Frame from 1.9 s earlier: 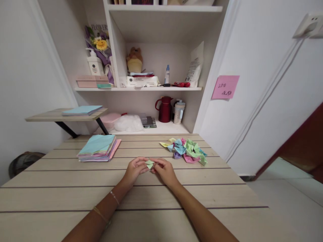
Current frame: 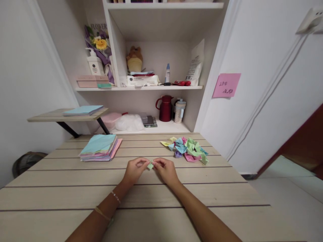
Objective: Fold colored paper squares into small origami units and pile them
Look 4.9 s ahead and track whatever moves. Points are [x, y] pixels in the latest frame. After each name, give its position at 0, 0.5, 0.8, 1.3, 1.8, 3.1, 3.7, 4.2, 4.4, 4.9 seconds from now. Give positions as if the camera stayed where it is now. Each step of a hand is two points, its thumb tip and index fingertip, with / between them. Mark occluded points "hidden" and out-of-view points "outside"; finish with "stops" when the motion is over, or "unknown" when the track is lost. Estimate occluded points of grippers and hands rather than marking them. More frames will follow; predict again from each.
light green origami unit: [150, 166] [150, 159] [149, 161] [152, 161] [152, 160] [150, 161] [153, 161] [186, 146] stops
left hand: [149, 164]/[149, 163] [145, 158]/[142, 158] [150, 165]/[147, 158] [149, 162]/[148, 161] [150, 163]/[149, 165] [149, 167]/[151, 166] [149, 165]/[151, 164] [111, 149]/[104, 144] [111, 152]/[108, 149] [108, 150]/[106, 151]
right hand: [154, 163]/[152, 164] [159, 157]/[159, 158] [154, 162]/[155, 159] [154, 164]/[153, 159] [154, 164]/[154, 161] [156, 163]/[155, 154] [155, 170]/[153, 160] [182, 148]/[186, 143] [184, 148]/[187, 144] [183, 147]/[183, 143]

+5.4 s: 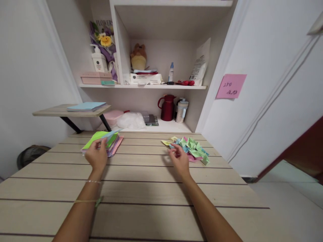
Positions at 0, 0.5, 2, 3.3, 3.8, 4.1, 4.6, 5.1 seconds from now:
light blue paper square: [107, 136] [155, 155] [153, 157] [153, 157] [153, 160] [150, 156] [147, 153] [149, 156]
left hand: [105, 140]/[104, 140] [145, 160]/[145, 162] [149, 162]/[144, 149] [152, 166]/[153, 160] [147, 157]/[151, 163] [149, 159]/[150, 159] [151, 160]/[149, 158] [150, 161]/[148, 157]
right hand: [170, 151]/[172, 144] [160, 165]/[163, 145] [157, 162]/[161, 151] [157, 162]/[158, 156] [157, 164]/[159, 162] [155, 170]/[156, 163] [159, 159]/[160, 161] [158, 169]/[158, 166]

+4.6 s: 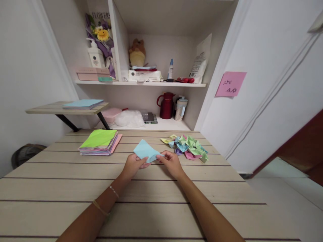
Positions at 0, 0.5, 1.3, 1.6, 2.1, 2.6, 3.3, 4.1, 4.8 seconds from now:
light blue paper square: [147, 151] [149, 155] [150, 155] [150, 153] [147, 149] [147, 157] [152, 149] [153, 155] [152, 159]
left hand: [150, 159]/[148, 156] [149, 159]/[147, 155] [154, 163]/[152, 159] [153, 163]/[151, 159] [147, 155]/[146, 159] [144, 154]/[143, 151] [151, 163]/[150, 155] [150, 160]/[144, 150] [150, 159]/[151, 158]
right hand: [158, 157]/[159, 159] [157, 168]/[157, 165] [160, 155]/[165, 157] [156, 161]/[159, 152] [158, 157]/[159, 156] [156, 165]/[161, 144] [158, 157]/[158, 155] [159, 157]/[158, 153] [155, 161]/[155, 161]

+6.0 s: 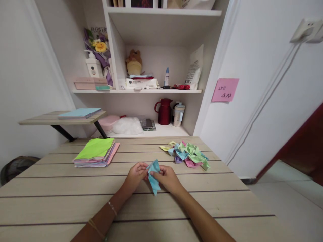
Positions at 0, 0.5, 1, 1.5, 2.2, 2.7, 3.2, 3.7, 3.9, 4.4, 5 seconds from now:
light blue paper square: [154, 176] [156, 177] [153, 182] [150, 169] [152, 169] [153, 169] [151, 173] [151, 173] [146, 171] [147, 172] [152, 175]
left hand: [150, 171]/[148, 168] [150, 170]/[150, 171] [150, 170]/[152, 172] [147, 169]/[145, 164] [147, 169]/[148, 169] [148, 168]/[145, 162] [149, 170]/[146, 169] [148, 168]/[150, 164] [146, 168]/[145, 161] [147, 170]/[147, 162] [150, 174]/[148, 162]
right hand: [152, 174]/[149, 173] [157, 175]/[155, 178] [159, 177]/[148, 167] [156, 181]/[151, 164] [156, 172]/[155, 164] [160, 165]/[162, 160] [154, 171]/[155, 166] [152, 179]/[149, 174] [149, 189]/[147, 172] [155, 177]/[152, 171] [157, 169]/[159, 164]

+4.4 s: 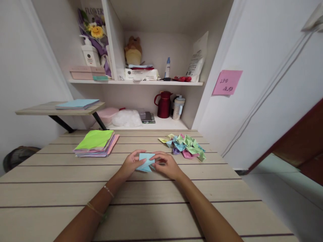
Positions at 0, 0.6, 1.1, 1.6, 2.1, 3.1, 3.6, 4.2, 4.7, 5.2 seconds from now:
light blue paper square: [146, 162] [151, 165] [151, 160] [150, 160] [152, 159] [148, 164] [151, 157] [148, 167] [148, 159] [149, 159]
left hand: [146, 161]/[146, 153] [149, 164]/[147, 153] [150, 175]/[149, 159] [147, 160]/[143, 157] [149, 163]/[147, 164] [148, 169]/[150, 159] [147, 161]/[145, 162] [149, 165]/[150, 159] [147, 160]/[147, 159] [147, 161]/[147, 158]
right hand: [154, 167]/[150, 161] [156, 159]/[157, 155] [158, 157]/[156, 155] [156, 159]/[154, 157] [158, 157]/[157, 146] [156, 159]/[158, 161] [156, 158]/[159, 160] [153, 162]/[155, 164] [153, 160]/[150, 158] [154, 159]/[149, 157]

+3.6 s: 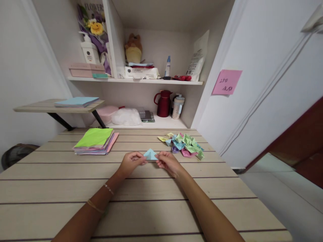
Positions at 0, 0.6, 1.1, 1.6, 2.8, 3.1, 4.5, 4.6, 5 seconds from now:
light blue paper square: [150, 155] [147, 165] [147, 158] [149, 158] [152, 162] [152, 162] [150, 161] [150, 160] [148, 160]
left hand: [146, 160]/[144, 160] [148, 163]/[149, 157] [146, 158]/[147, 157] [146, 159]/[146, 156] [149, 161]/[148, 159] [149, 159]/[146, 160] [149, 166]/[150, 158] [148, 169]/[149, 157] [152, 169]/[151, 156]
right hand: [156, 156]/[158, 158] [153, 160]/[155, 162] [152, 158]/[149, 157] [153, 157]/[148, 156] [153, 160]/[150, 157] [153, 161]/[150, 160] [153, 159]/[151, 153] stops

